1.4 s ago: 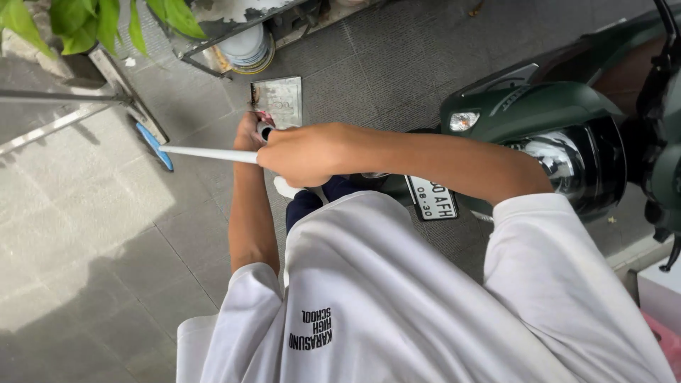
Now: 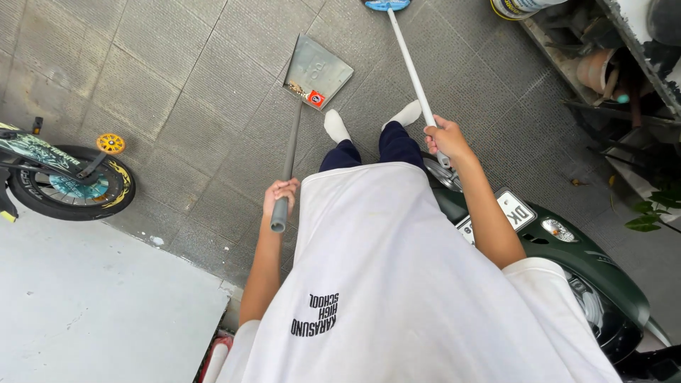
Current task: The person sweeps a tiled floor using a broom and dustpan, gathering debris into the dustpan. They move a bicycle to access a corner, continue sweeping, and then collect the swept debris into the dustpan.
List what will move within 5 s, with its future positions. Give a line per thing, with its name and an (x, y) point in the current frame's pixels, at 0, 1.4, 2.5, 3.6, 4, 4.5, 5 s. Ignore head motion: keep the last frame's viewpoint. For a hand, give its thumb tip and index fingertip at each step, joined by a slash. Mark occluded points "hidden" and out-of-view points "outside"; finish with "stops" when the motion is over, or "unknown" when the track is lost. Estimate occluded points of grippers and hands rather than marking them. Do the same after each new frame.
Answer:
white-handled broom with blue head: (408, 62) (409, 66) (413, 70) (387, 102) (435, 134) (456, 126) (378, 204)
gray long-handled dustpan: (316, 76) (341, 94) (339, 123) (329, 131) (348, 100) (345, 104) (308, 130)
left hand: (287, 183)/(287, 181) (323, 115)/(320, 119) (321, 156)/(323, 149) (317, 177)/(314, 179) (304, 188)/(301, 190) (276, 182)/(272, 183) (259, 211)/(254, 212)
right hand: (425, 129)/(432, 118) (438, 123)/(440, 109) (440, 118)/(440, 103) (435, 161)/(434, 148) (486, 203)/(484, 185) (447, 171)/(454, 162) (385, 260)/(392, 245)

